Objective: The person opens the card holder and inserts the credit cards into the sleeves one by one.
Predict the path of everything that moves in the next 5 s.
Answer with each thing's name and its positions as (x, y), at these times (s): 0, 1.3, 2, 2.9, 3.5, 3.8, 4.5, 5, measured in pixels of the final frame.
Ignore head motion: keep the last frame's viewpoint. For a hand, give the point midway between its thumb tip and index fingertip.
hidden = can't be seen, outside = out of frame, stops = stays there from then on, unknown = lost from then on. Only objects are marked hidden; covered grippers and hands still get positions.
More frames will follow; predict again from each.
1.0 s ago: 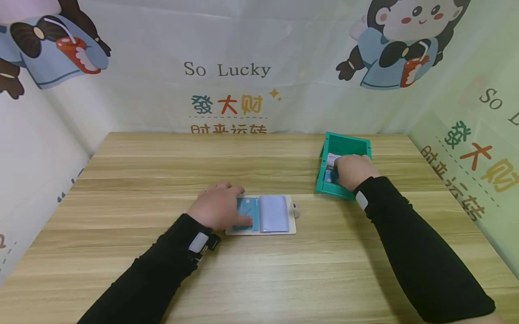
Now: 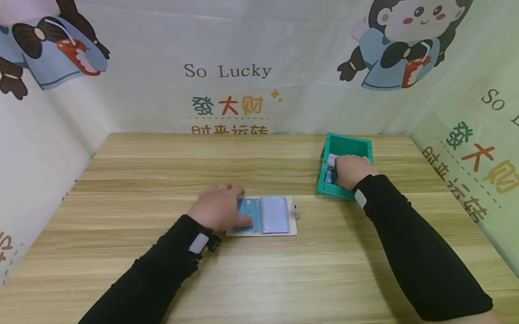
blue credit card: (332, 177) (314, 161) (281, 181) (267, 194) (252, 198) (250, 203) (253, 212) (253, 214)
left hand: (243, 203) (245, 192) (252, 180) (255, 181) (244, 183) (242, 187) (245, 195) (246, 197)
right hand: (328, 174) (310, 149) (278, 169) (266, 181) (273, 208) (273, 213) stops

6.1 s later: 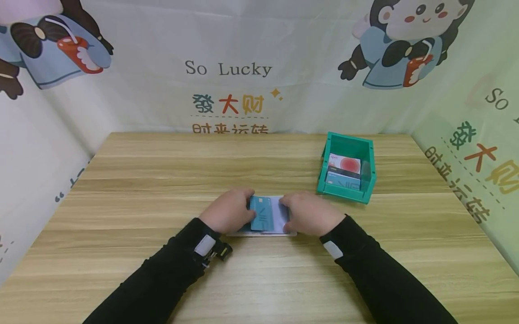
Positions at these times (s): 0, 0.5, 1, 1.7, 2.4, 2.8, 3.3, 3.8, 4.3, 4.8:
blue credit card: (261, 213) (267, 214) (272, 215) (273, 215) (273, 215) (272, 216) (273, 216) (271, 217) (270, 216) (267, 215)
right hand: (273, 214) (274, 215) (273, 212) (268, 209) (267, 209) (265, 209) stops

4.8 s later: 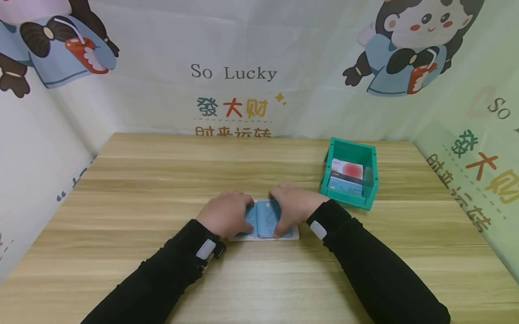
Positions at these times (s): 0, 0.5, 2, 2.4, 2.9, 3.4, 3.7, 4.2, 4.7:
blue credit card: (270, 219) (270, 218) (275, 218) (274, 219) (266, 218) (258, 219) (250, 220) stops
left hand: (248, 213) (248, 214) (253, 214) (254, 215) (243, 202) (240, 193) (237, 190) (245, 212) (247, 215)
right hand: (264, 214) (265, 213) (265, 208) (264, 208) (259, 194) (246, 200) (243, 204) (274, 192) (331, 181)

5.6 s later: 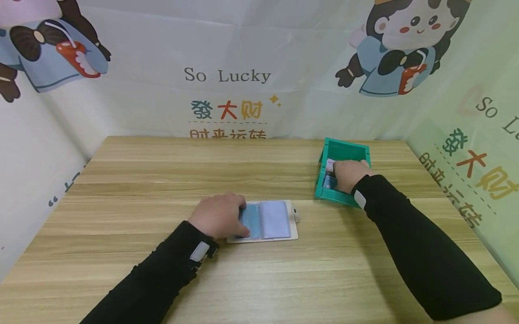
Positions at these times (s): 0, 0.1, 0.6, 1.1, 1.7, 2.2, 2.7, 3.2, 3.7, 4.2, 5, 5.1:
blue credit card: (331, 183) (331, 182) (331, 182) (332, 181) (339, 182) (341, 163) (284, 192) (264, 216) (260, 217) (260, 219) stops
right hand: (326, 180) (325, 178) (326, 176) (326, 172) (328, 172) (330, 153) (278, 181) (259, 203) (257, 207) (255, 213) (256, 217) (255, 217)

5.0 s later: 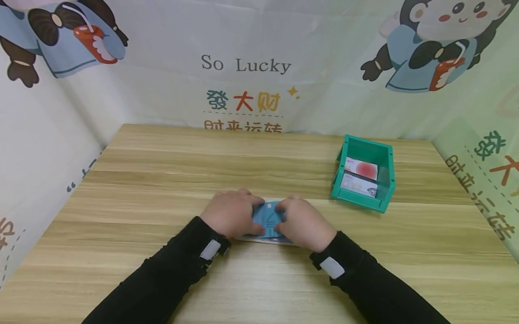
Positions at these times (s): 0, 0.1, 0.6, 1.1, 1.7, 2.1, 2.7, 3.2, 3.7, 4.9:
blue credit card: (273, 220) (273, 220) (272, 221) (266, 221) (264, 222) (265, 222) stops
left hand: (259, 212) (259, 213) (258, 216) (259, 216) (259, 216) (259, 216) (259, 201) stops
right hand: (269, 214) (268, 214) (266, 213) (263, 207) (257, 207) (264, 197) (327, 166) (343, 174) (343, 177) (343, 171)

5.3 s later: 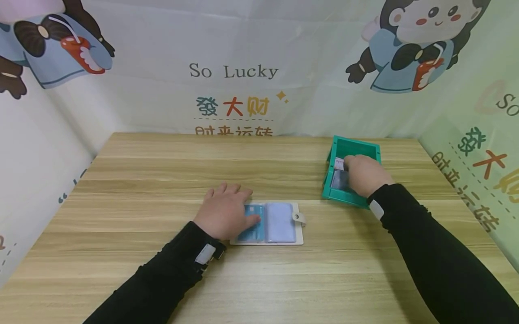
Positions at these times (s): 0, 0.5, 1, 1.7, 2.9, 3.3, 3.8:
white patterned credit card: (342, 181) (347, 166) (327, 169) (287, 190) (257, 209) (255, 214) (256, 219)
right hand: (335, 170) (341, 161) (323, 158) (288, 176) (278, 216) (278, 219) (279, 220)

